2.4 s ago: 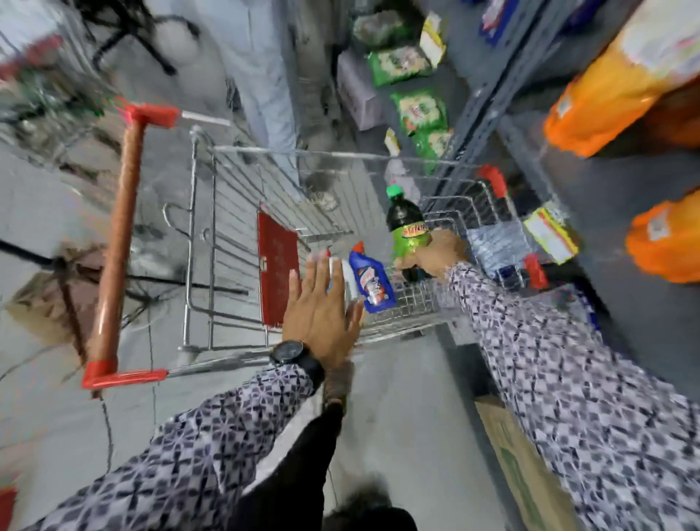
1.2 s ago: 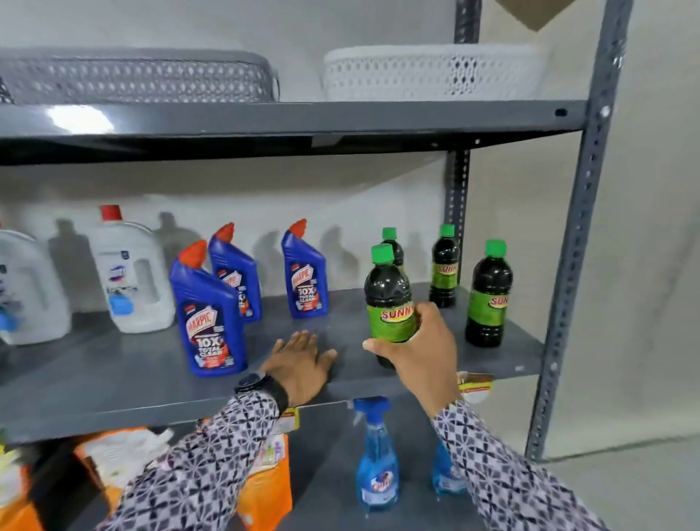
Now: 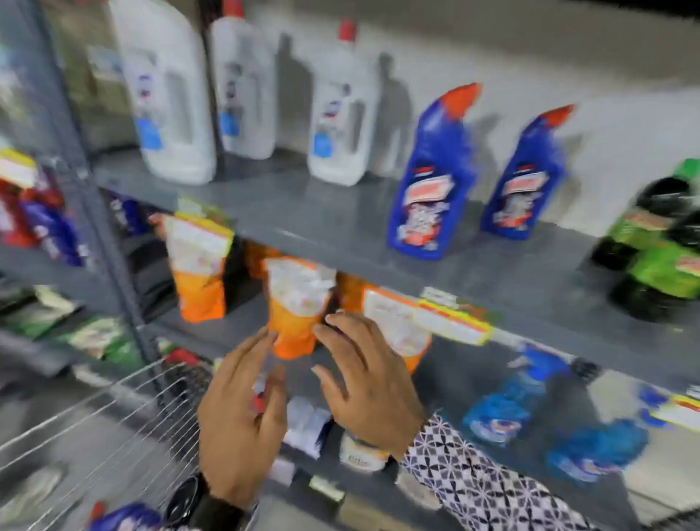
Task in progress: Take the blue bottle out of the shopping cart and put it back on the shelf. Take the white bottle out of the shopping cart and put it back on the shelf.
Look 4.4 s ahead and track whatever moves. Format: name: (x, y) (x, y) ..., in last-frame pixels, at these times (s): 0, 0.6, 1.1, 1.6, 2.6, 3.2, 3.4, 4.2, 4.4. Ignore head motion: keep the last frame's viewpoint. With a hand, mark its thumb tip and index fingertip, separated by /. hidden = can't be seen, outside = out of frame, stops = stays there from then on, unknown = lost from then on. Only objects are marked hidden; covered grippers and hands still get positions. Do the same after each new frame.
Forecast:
blue Harpic bottle: (124, 518) (124, 518) outside (123, 467) (627, 242) (555, 210) stops
left hand: (280, 369)/(279, 330) outside outside (114, 491)/(125, 478) (616, 277)/(618, 232) (542, 240)/(545, 209) (478, 264)/(478, 229) outside outside
right hand: (322, 360)/(322, 326) (152, 518)/(153, 507) outside/(146, 528) (127, 486)/(152, 466) (636, 306)/(648, 263) (567, 250)/(583, 225) (545, 267)/(561, 239) (117, 493)/(119, 494) outside

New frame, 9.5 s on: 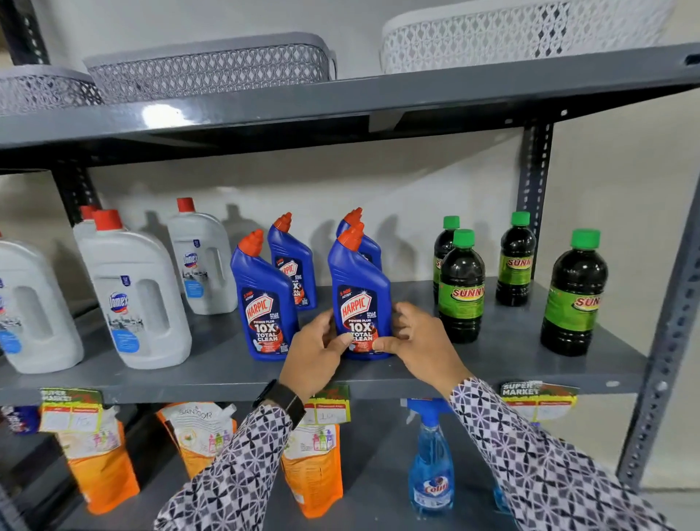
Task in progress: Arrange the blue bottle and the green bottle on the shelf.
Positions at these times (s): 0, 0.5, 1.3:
left hand: (349, 335)/(342, 309) (406, 341)/(414, 312) (474, 333)/(468, 289)
right hand: (373, 346)/(383, 312) (472, 322)/(495, 292) (483, 348)/(488, 306)

